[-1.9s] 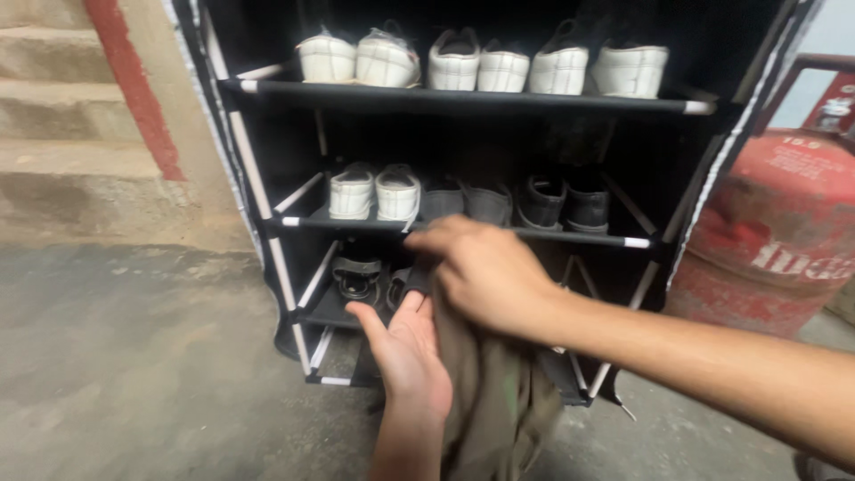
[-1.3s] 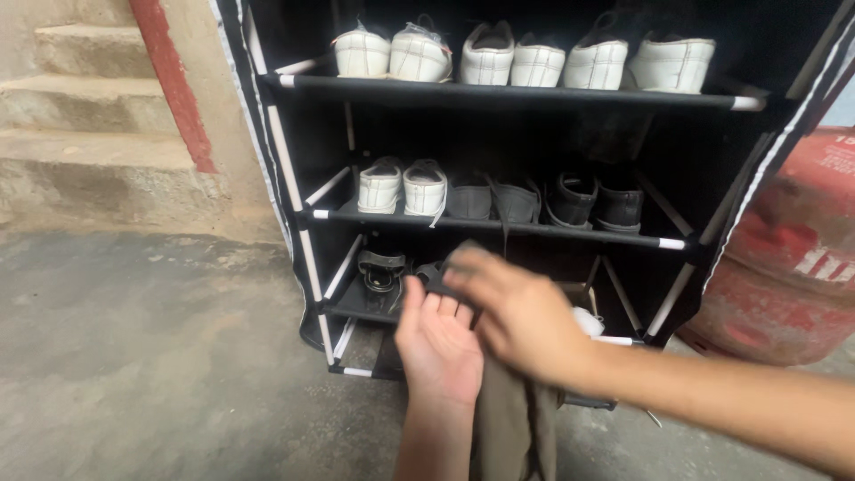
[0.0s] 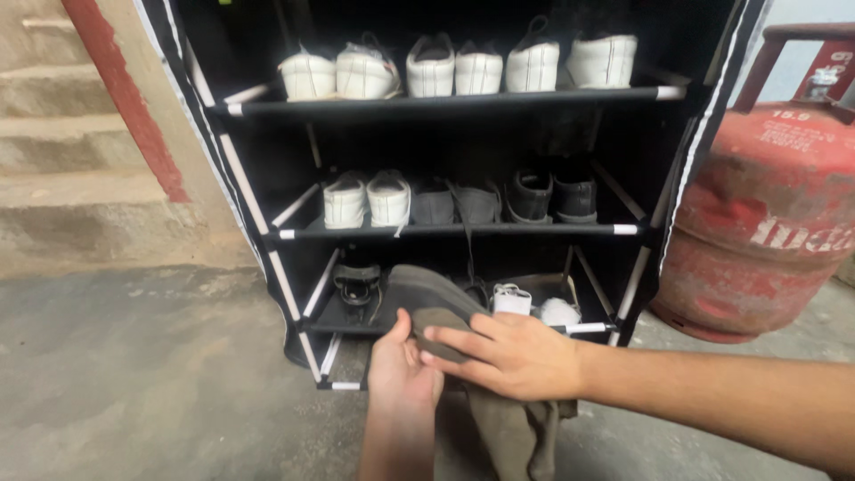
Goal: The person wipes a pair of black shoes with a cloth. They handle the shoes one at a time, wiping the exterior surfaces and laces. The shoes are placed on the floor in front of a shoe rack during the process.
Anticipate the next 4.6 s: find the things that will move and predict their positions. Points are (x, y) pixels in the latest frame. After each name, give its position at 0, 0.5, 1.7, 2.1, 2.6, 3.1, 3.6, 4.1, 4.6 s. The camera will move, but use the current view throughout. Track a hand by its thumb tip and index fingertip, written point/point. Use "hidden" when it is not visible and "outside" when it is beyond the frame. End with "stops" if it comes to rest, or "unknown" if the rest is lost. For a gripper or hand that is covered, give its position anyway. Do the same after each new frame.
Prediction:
olive green cloth: (505, 425) (505, 399) (491, 384) (511, 396) (463, 401) (535, 382) (447, 393) (509, 384) (487, 363)
black lace-up canvas shoe: (427, 301) (435, 304) (406, 300) (388, 301) (411, 279) (412, 326) (385, 348) (401, 356) (411, 335)
left hand: (399, 310)/(416, 310) (407, 288)/(428, 275) (365, 306)/(391, 288) (339, 290)/(368, 274) (377, 293)/(404, 275) (368, 276)/(388, 288) (329, 297)/(357, 310) (364, 292)/(389, 322) (348, 289)/(376, 321)
right hand: (478, 362)/(433, 347) (455, 311)/(409, 271) (465, 316)/(417, 288) (491, 321)/(439, 300) (422, 310)/(381, 284) (496, 291)/(471, 265) (453, 313)/(435, 307) (445, 326)/(421, 320) (465, 289)/(459, 282)

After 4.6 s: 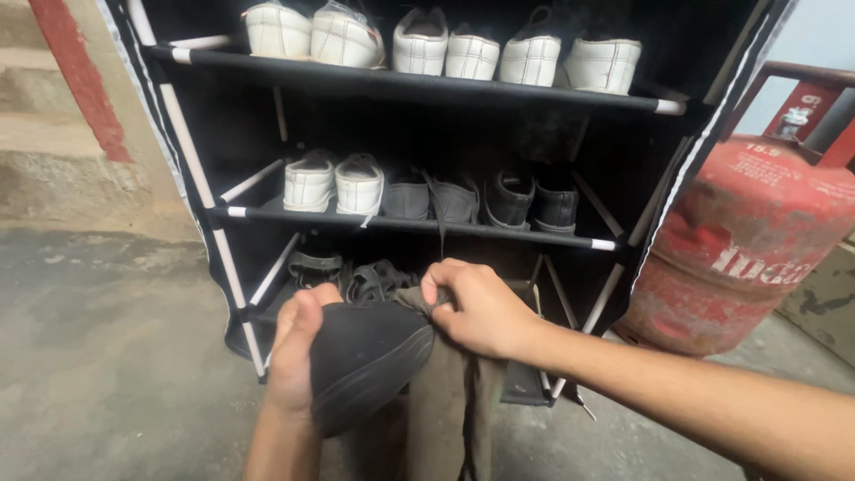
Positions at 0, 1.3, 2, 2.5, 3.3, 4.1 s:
olive green cloth: (452, 398) (447, 436) (426, 425) (432, 443) (405, 447) (393, 440)
black lace-up canvas shoe: (367, 361) (368, 379) (376, 370) (363, 384) (368, 381) (368, 396)
left hand: (296, 301)/(326, 341) (333, 298)/(358, 316) (320, 302)/(349, 330) (325, 320)/(347, 338) (342, 320)/(355, 341) (380, 344)/(365, 362)
right hand: (435, 309)/(429, 301) (414, 344)/(397, 339) (411, 322)/(406, 332) (421, 358)/(405, 358) (422, 366)/(413, 364) (425, 386)/(415, 385)

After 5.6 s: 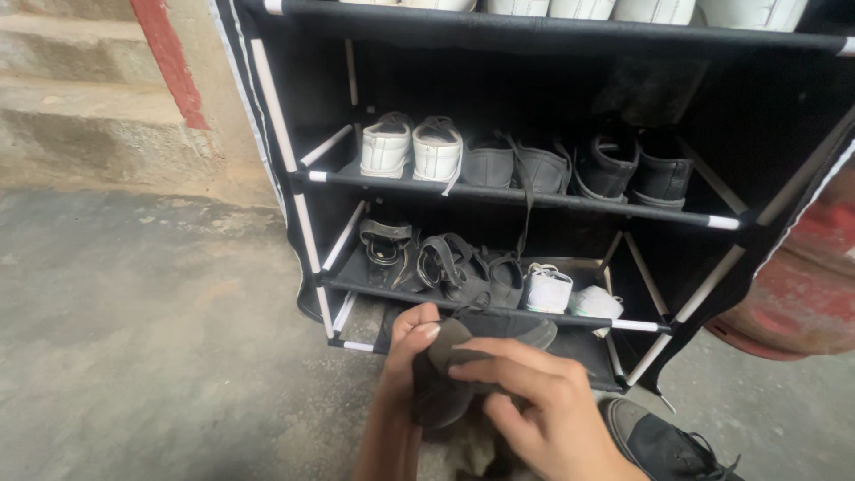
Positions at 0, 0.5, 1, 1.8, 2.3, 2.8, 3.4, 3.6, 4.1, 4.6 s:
olive green cloth: (474, 441) (460, 450) (451, 445) (507, 437) (506, 442) (463, 459) (482, 463) (496, 468) (505, 454) (512, 444)
black lace-up canvas shoe: (461, 363) (468, 367) (481, 364) (468, 379) (486, 379) (497, 366) (466, 389) (463, 403) (479, 459) (496, 364)
left hand: (431, 331)/(425, 346) (419, 331)/(414, 346) (434, 331)/(428, 346) (446, 344)/(440, 352) (453, 333)/(450, 344) (452, 343)/(447, 353) (434, 335)/(430, 346) (442, 355)/(432, 366) (516, 462)/(503, 438) (491, 413)/(489, 390)
right hand: (499, 392)/(468, 365) (493, 428)/(462, 390) (491, 450)/(459, 416) (549, 381)/(505, 346) (559, 405)/(521, 360) (485, 432)/(458, 412) (525, 415)/(480, 370) (530, 411)/(489, 365) (509, 469)/(486, 412) (494, 412)/(508, 392)

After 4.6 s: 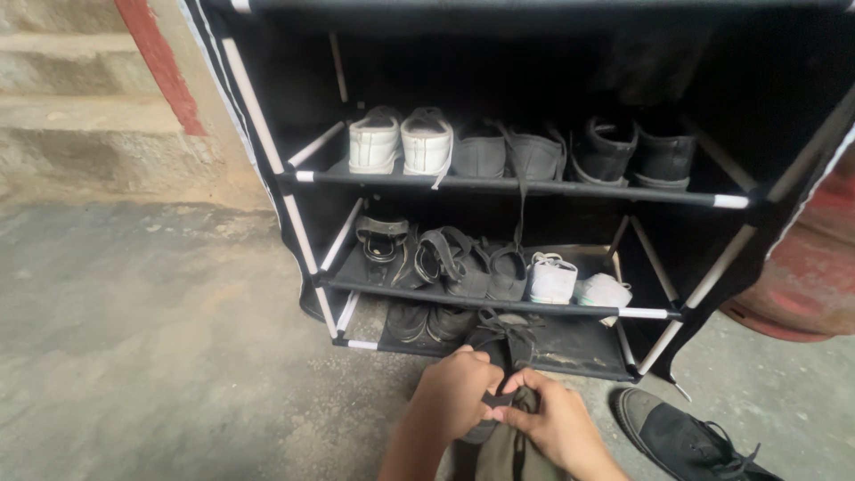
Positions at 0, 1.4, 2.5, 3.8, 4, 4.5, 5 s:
olive green cloth: (514, 448) (479, 436) (477, 399) (555, 479) (556, 469) (546, 477) outside
black lace-up canvas shoe: (494, 363) (447, 339) (436, 333) (458, 381) stops
black lace-up canvas shoe with dusty toe cap: (688, 441) (688, 441) (688, 441) (522, 404) (518, 438) (519, 448) (484, 429)
left hand: (490, 416)/(488, 391) (474, 412)/(457, 404) (464, 403)/(459, 400) outside/(531, 461) outside/(515, 475) (533, 480)/(518, 457) (457, 465)/(477, 445)
right hand: (495, 414)/(509, 392) (488, 410)/(463, 369) (481, 391)/(466, 360) (547, 440)/(540, 418) (562, 452)/(567, 423) outside/(563, 442) (538, 421)/(526, 399)

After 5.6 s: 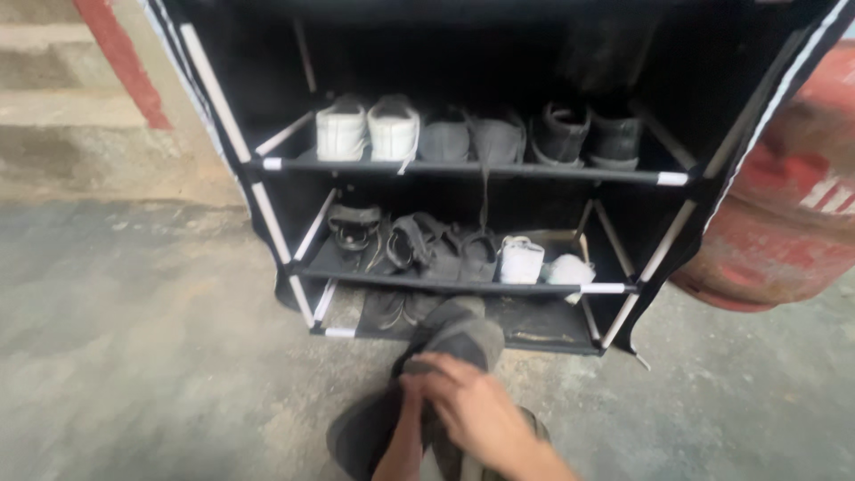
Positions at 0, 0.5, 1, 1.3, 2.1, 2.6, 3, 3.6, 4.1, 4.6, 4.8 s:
olive green cloth: (481, 454) (472, 440) (472, 438) (468, 427) (474, 459) (458, 476) (479, 443) (471, 434) (462, 460) (473, 457) (501, 419)
black lace-up canvas shoe with dusty toe cap: (417, 387) (393, 398) (395, 382) (393, 353) (400, 347) (395, 350) (397, 351) (408, 350) (454, 330) (443, 335) (433, 360)
left hand: (417, 379)/(446, 376) (461, 418)/(448, 382) (451, 387)/(434, 355) (440, 333)/(439, 326) (436, 357)/(441, 335) (429, 361)/(421, 326) (427, 357)/(430, 331) (466, 358)/(469, 344) (368, 354)/(411, 321) (343, 374)/(401, 364) (345, 384)/(390, 405)
right hand: (446, 391)/(424, 372) (458, 358)/(450, 321) (474, 353)/(442, 323) (475, 334)/(447, 300) (464, 352)/(420, 302) (439, 384)/(379, 339) (453, 362)/(411, 311) (469, 348)/(432, 322) (444, 384)/(410, 366) (445, 371)/(406, 348) (451, 311)/(425, 293)

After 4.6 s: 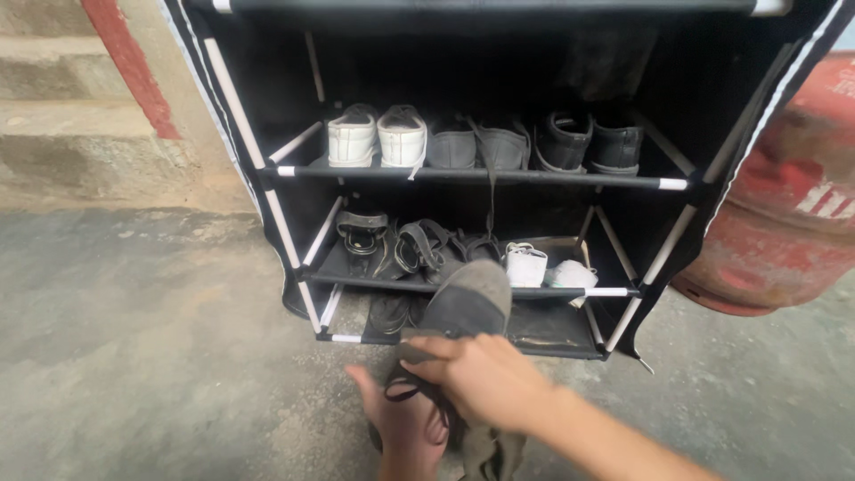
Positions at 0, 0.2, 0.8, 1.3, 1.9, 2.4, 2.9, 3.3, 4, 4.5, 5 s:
olive green cloth: (489, 448) (515, 411) (480, 434) (478, 445) (479, 439) (519, 431) (475, 384) (523, 454) (518, 453) (527, 443) (523, 457)
black lace-up canvas shoe with dusty toe cap: (454, 334) (444, 359) (428, 342) (421, 351) (415, 336) (442, 337) (414, 336) (448, 338) (459, 341) (456, 337) (470, 332)
left hand: (357, 373)/(414, 363) (358, 384)/(402, 404) (348, 390)/(387, 387) (367, 383)/(385, 368) (336, 390)/(384, 353) (382, 372)/(409, 336) (381, 366)/(408, 360) (483, 345)/(474, 362) (368, 341)/(450, 344) (396, 340)/(437, 366) (439, 346)/(465, 326)
right hand: (460, 366)/(421, 345) (464, 309)/(438, 292) (465, 357)/(416, 334) (469, 361)/(426, 327) (467, 360)/(439, 304) (486, 360)/(456, 302) (472, 426)/(471, 368) (495, 415)/(474, 332) (504, 351)/(469, 311) (503, 358)/(465, 320) (517, 380)/(472, 330)

